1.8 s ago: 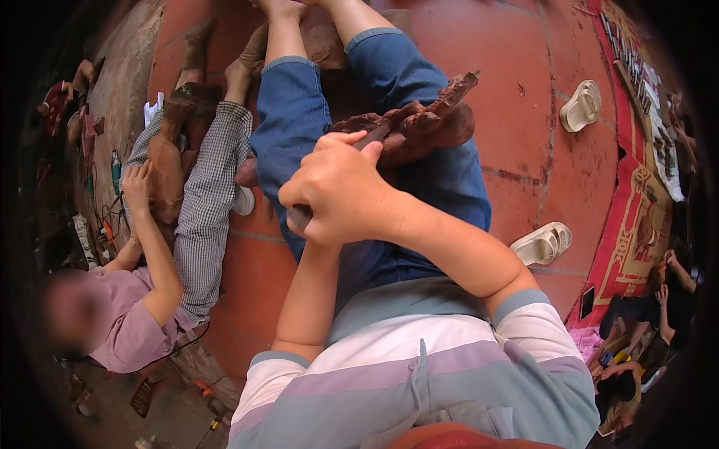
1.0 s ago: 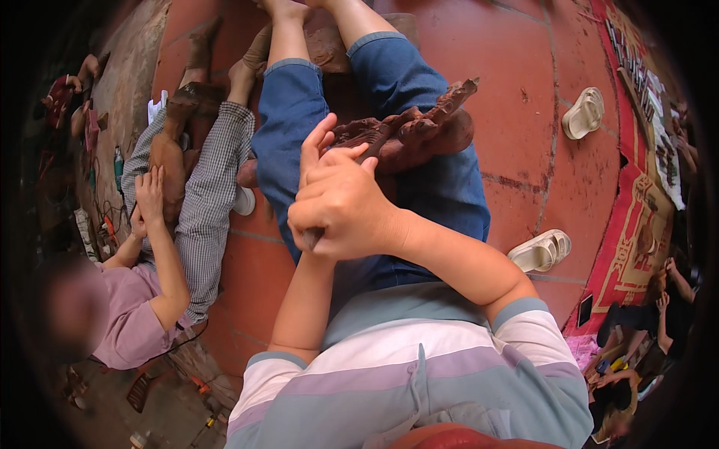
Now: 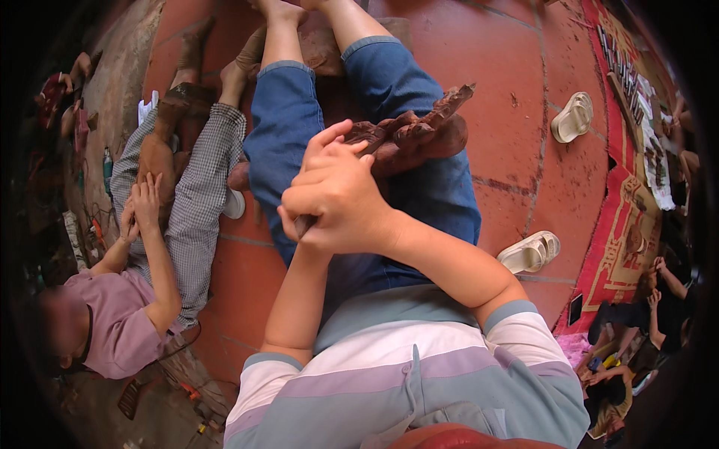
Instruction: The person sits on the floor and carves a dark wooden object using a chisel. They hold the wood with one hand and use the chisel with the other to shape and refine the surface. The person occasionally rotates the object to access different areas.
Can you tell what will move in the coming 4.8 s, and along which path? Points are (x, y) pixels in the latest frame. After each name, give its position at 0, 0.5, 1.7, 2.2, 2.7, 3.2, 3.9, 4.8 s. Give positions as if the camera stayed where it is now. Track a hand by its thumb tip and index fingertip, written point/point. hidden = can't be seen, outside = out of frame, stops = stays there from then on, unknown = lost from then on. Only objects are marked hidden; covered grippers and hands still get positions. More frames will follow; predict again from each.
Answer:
flat metal chisel: (337, 182) (331, 190) (304, 234) (334, 198) (330, 233) (475, 241) (480, 240) (460, 166)
dark carved wooden statue: (376, 146) (376, 146) (376, 146) (376, 146) (376, 146) (378, 148) (381, 159) (364, 165)
left hand: (359, 167)/(335, 138) (360, 180)/(334, 148) (329, 219)/(311, 190) (360, 180)/(347, 160) (351, 210)/(343, 189) (378, 182)/(371, 114) (388, 178)/(367, 135) (497, 277)/(519, 233)
right hand: (291, 213)/(310, 214) (300, 225)/(307, 224) (278, 296)/(281, 290) (297, 234)/(303, 236) (303, 289)/(313, 277) (466, 231)/(445, 222) (460, 245)/(466, 238) (439, 168)/(432, 165)

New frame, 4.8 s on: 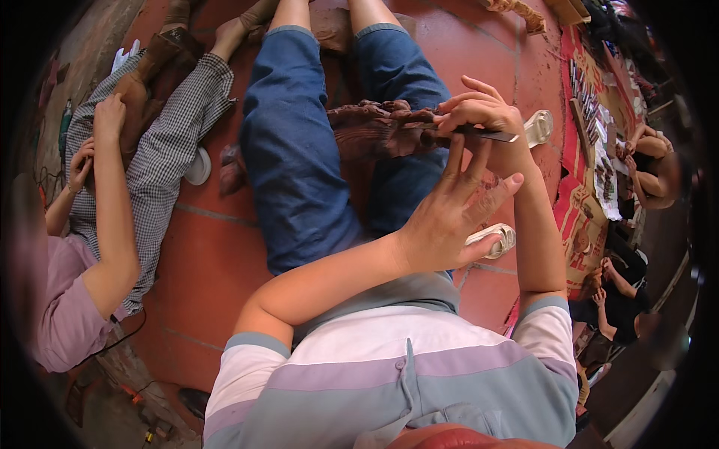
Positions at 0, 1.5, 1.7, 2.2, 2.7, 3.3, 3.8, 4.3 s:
flat metal chisel: (472, 132) (465, 134) (454, 146) (508, 141) (450, 107) (468, 95) (468, 100) (448, 100)
left hand: (491, 237)/(524, 185) (481, 245)/(511, 186) (474, 249)/(502, 202) (362, 205)/(366, 160) (255, 134)/(243, 115) (247, 126)/(252, 117) stops
right hand: (450, 134)/(449, 128) (438, 130)/(447, 129) (432, 138)/(442, 135) (488, 137)/(498, 134) (423, 126)/(438, 126) (448, 117)/(456, 114) (443, 127)/(447, 119) (422, 124)/(424, 119)

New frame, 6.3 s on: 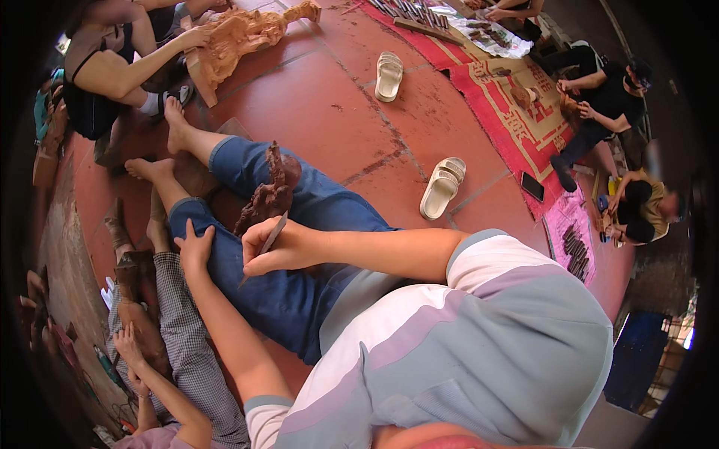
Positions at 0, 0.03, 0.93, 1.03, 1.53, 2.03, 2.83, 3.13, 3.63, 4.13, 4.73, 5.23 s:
flat metal chisel: (267, 244) (269, 241) (263, 176) (262, 170) (264, 167) (266, 172) (269, 174) (261, 164) (272, 163) (267, 159) (265, 179) (268, 178)
left hand: (209, 227)/(184, 219) (210, 224)/(183, 215) (208, 270)/(206, 266) stops
right hand: (249, 269)/(257, 266) (250, 268)/(257, 264) (265, 197)/(266, 189) (266, 192)/(268, 184) (269, 190)/(270, 181) (268, 196)/(270, 186) (272, 196)/(271, 188) (269, 190)/(268, 183) (275, 184)/(275, 179) (274, 184)/(274, 177) (268, 201)/(269, 195) (272, 198)/(271, 192)

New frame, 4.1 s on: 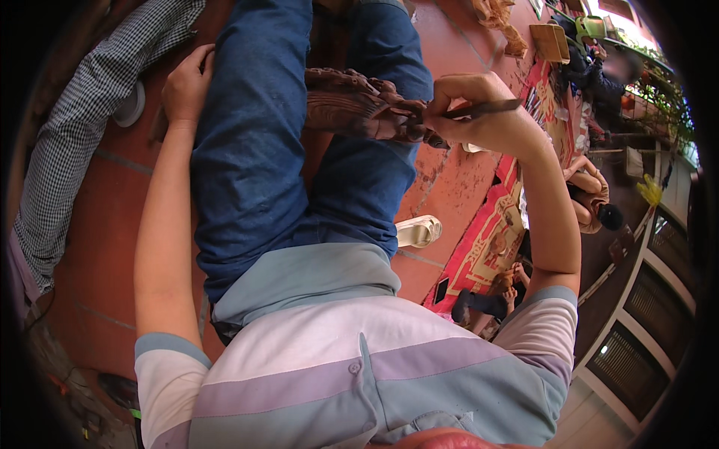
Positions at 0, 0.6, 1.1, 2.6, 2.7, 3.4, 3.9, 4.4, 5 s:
flat metal chisel: (472, 111) (439, 108) (438, 110) (447, 110) (471, 115) (472, 118) (453, 106) (456, 124) (466, 107)
right hand: (438, 122)/(448, 120) (412, 119)/(420, 117) (415, 121)/(421, 117) (422, 121)/(423, 116) (444, 124)/(448, 121) (438, 123)/(440, 120) (420, 114)/(424, 107) (430, 130)/(434, 127) (433, 120)/(438, 117)

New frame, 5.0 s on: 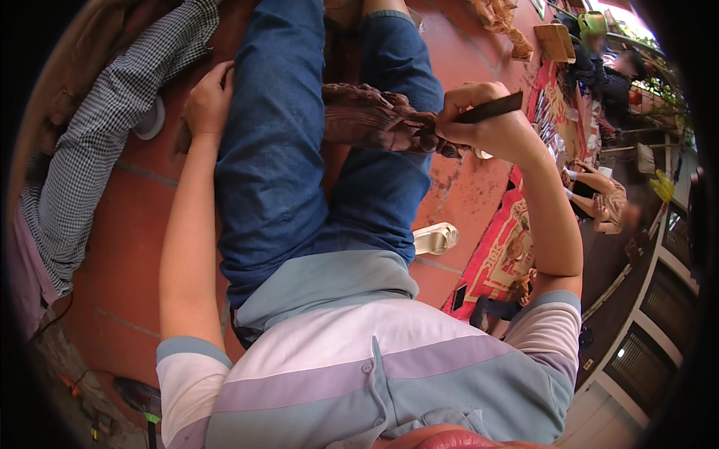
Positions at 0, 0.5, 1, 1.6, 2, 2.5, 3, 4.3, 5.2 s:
flat metal chisel: (474, 114) (465, 114) (459, 121) (468, 124) (462, 133) (487, 123) (469, 116) (470, 114) (456, 135)
right hand: (444, 129)/(448, 126) (433, 126)/(438, 123) (434, 131)/(436, 129) (437, 130)/(439, 125) (431, 138)/(437, 132) (452, 134)/(451, 128) (442, 129)/(444, 126) (435, 126)/(443, 122) (428, 137)/(433, 132)

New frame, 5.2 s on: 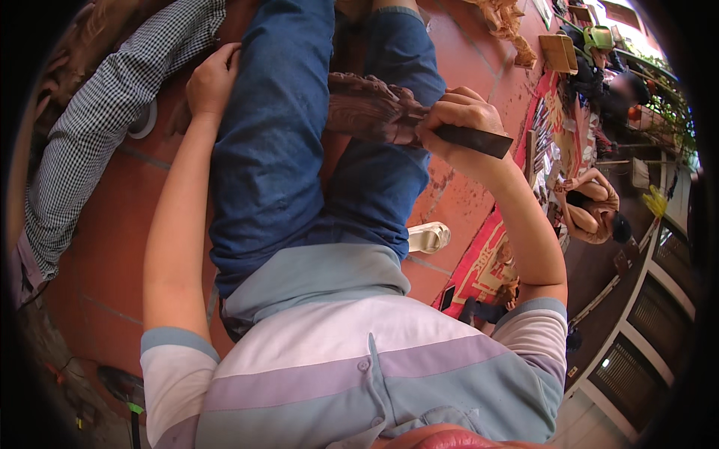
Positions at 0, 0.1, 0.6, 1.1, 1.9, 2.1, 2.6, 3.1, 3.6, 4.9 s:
flat metal chisel: (457, 135) (463, 138) (479, 103) (488, 111) (479, 112) (490, 114) (472, 127) (469, 111) (486, 117) (463, 140)
right hand: (429, 135)/(435, 130) (434, 136)/(439, 133) (440, 120)/(451, 114) (447, 122)/(454, 123) (444, 125)/(452, 126) (447, 123)/(451, 122) (441, 134)/(445, 129) (434, 125)/(439, 122) (447, 129)/(455, 128) (438, 145)/(443, 141)

